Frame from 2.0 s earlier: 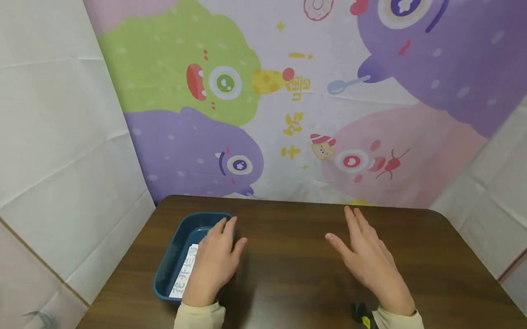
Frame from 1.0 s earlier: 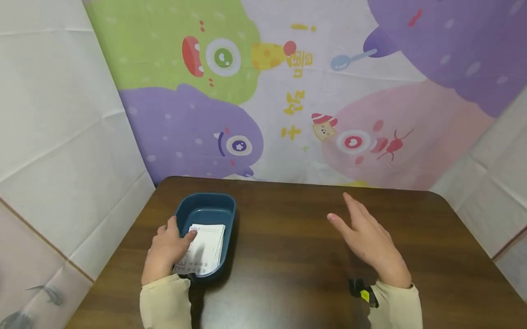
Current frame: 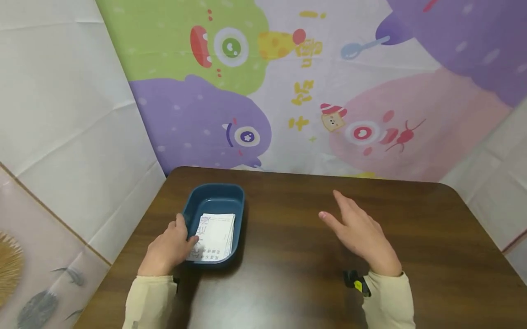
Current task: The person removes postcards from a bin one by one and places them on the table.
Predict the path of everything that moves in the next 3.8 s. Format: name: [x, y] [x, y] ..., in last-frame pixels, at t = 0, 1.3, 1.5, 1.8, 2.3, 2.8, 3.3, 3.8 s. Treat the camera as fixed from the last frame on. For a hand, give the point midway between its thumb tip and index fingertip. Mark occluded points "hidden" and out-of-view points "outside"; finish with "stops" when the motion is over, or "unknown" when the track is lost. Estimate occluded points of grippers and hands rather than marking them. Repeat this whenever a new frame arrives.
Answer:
white postcard with pale purple characters: [212, 238] [209, 241] [209, 241] [210, 241] [211, 238] [206, 241] [210, 240] [226, 212]
right hand: [320, 201] [218, 226] [219, 225] [219, 223] [214, 218] [209, 214] [212, 217] [230, 198]

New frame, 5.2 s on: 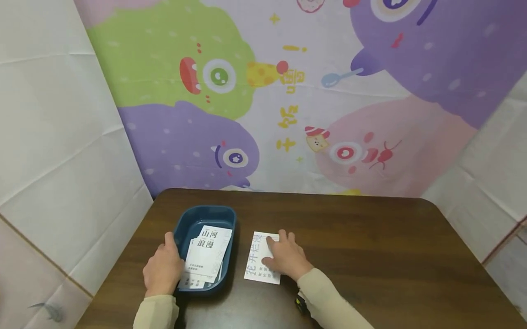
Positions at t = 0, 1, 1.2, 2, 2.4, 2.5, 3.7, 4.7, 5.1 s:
white postcard with large black characters 山河浪漫: [209, 253] [209, 253] [209, 253] [209, 253] [207, 253] [208, 252] [202, 262] stops
right hand: [264, 244] [239, 254] [241, 254] [219, 234] [198, 260] [198, 261] [199, 254] [200, 245] [199, 244]

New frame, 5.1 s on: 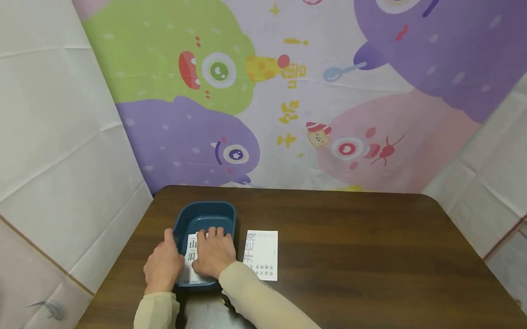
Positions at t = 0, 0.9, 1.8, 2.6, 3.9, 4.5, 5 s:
white postcard with pale purple characters: [261, 254] [261, 254] [261, 254] [261, 254] [261, 254] [256, 246] [256, 244]
white postcard with large black characters 山河浪漫: [200, 259] [196, 257] [230, 233] [270, 251] stops
right hand: [200, 241] [204, 235] [243, 225] [279, 240] stops

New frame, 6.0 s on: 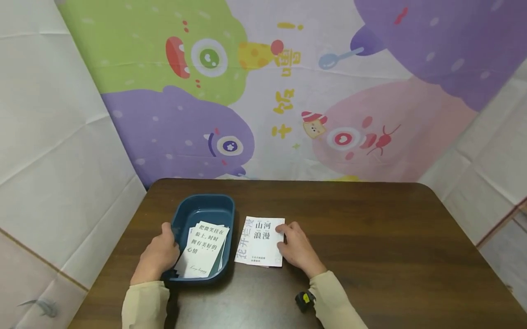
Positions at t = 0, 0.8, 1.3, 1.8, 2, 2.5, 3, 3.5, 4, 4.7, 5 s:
right hand: [275, 233] [247, 229] [250, 233] [254, 236] [259, 234] [261, 231] [273, 223] [278, 223] [278, 223] [280, 222] [284, 220]

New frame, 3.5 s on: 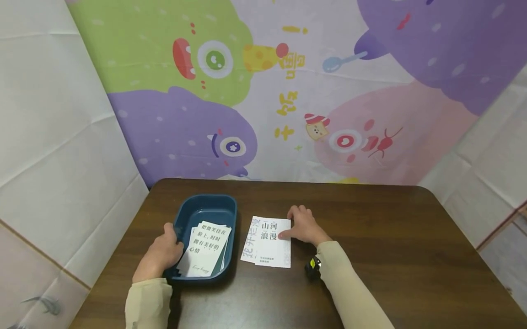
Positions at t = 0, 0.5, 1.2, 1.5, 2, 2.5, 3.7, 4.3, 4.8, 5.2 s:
right hand: [280, 224] [280, 223] [282, 223] [286, 221] [254, 231] [249, 248] [257, 240] [253, 239] [266, 236] [276, 234]

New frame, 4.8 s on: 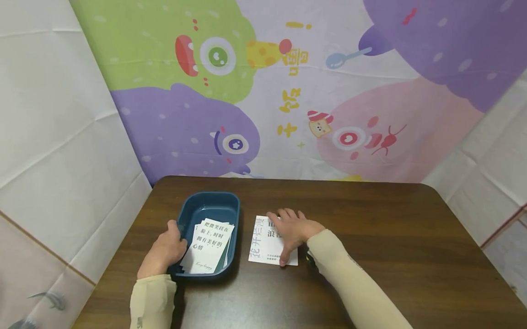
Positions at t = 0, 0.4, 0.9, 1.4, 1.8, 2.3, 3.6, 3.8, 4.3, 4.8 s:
right hand: [269, 234] [279, 232] [280, 233] [275, 235] [275, 237] [255, 237] [255, 248] [257, 249] [262, 249] [271, 253]

